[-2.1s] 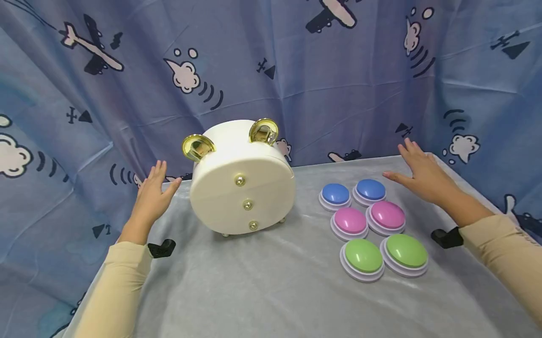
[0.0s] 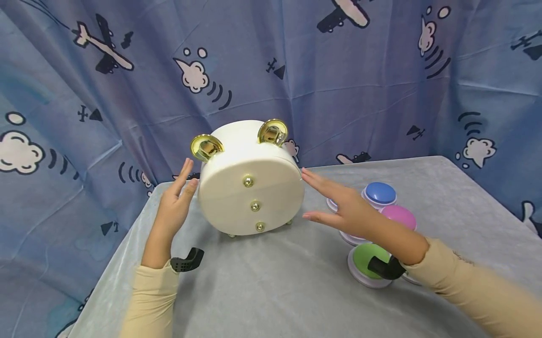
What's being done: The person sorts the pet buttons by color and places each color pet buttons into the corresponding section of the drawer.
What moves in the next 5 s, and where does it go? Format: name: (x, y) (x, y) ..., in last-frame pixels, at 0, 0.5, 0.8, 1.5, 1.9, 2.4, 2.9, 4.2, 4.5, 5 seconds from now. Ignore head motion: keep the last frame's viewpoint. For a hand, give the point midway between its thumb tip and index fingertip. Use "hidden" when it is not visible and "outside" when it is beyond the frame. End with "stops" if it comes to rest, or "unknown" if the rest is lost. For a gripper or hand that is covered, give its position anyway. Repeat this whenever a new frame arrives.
cream arched drawer with gold knob: (248, 179) (248, 179) (248, 179) (248, 179) (248, 179) (247, 179) (248, 179) (253, 209) (254, 212) (255, 216)
right hand: (313, 195) (295, 200) (284, 201) (265, 195) (257, 191) (257, 181) (255, 182) (258, 221) (258, 224) (259, 229)

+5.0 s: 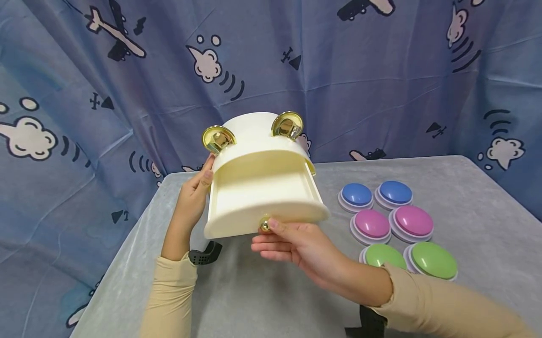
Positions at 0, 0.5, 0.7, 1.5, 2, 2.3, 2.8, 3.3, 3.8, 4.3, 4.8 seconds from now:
blue pet button: (356, 196) (356, 196) (356, 196) (356, 196) (356, 196) (356, 196) (355, 195) (354, 186) (350, 152) (330, 136) (297, 152)
right hand: (271, 227) (271, 232) (277, 247) (360, 166) (365, 182) (363, 187) (362, 193) (361, 184) (358, 150) (339, 133) (307, 150)

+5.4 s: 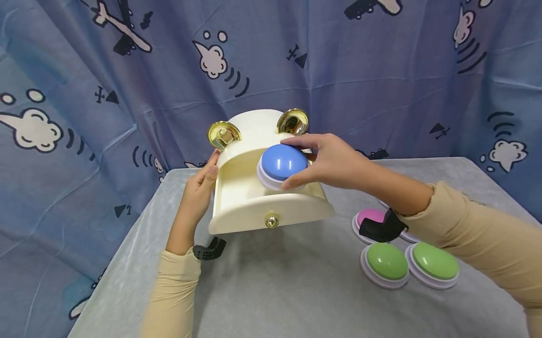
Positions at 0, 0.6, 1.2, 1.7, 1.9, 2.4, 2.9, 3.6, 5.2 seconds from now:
blue pet button: (283, 166) (259, 179) (247, 184) stops
right hand: (290, 166) (266, 179) (256, 183) (253, 183) (253, 183) (264, 180) (318, 161) (382, 151) (402, 182)

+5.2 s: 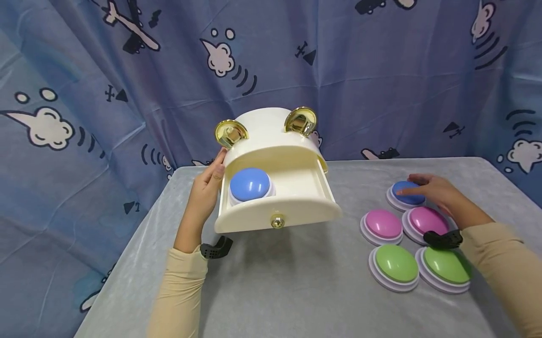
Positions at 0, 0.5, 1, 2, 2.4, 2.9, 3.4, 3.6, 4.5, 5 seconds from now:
blue pet button: (407, 194) (405, 193) (403, 191) (372, 152) (357, 151) (333, 159) (307, 169) (300, 172) (298, 179) (298, 177)
right hand: (413, 183) (415, 192) (414, 187) (378, 150) (363, 150) (341, 158) (317, 167) (310, 170) (307, 179) (309, 175)

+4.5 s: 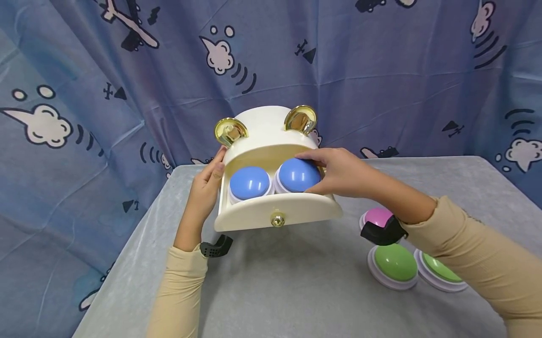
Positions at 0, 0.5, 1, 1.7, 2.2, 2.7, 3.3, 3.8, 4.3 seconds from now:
cream arched drawer with gold knob: (277, 208) (277, 208) (277, 208) (277, 208) (277, 208) (277, 208) (277, 200) (277, 188) (275, 178)
right hand: (306, 177) (309, 173) (325, 186) (320, 221) (297, 239) (285, 228) (281, 214) (284, 198) (282, 188)

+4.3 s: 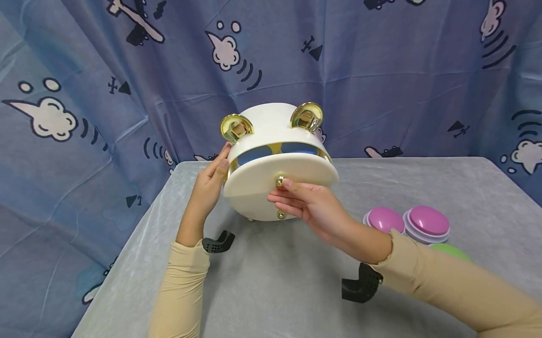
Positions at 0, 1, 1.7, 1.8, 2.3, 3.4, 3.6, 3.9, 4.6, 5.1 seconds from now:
cream arched drawer with gold knob: (280, 176) (277, 166) stops
cream rectangular drawer with gold knob: (265, 201) (265, 201) (265, 201) (265, 201) (278, 192) (280, 203) (282, 205) (282, 207) (284, 212) (284, 215)
right hand: (287, 185) (285, 172) (289, 181) (291, 192) (290, 198) (289, 214) (291, 217) (292, 219) (293, 226) (294, 231)

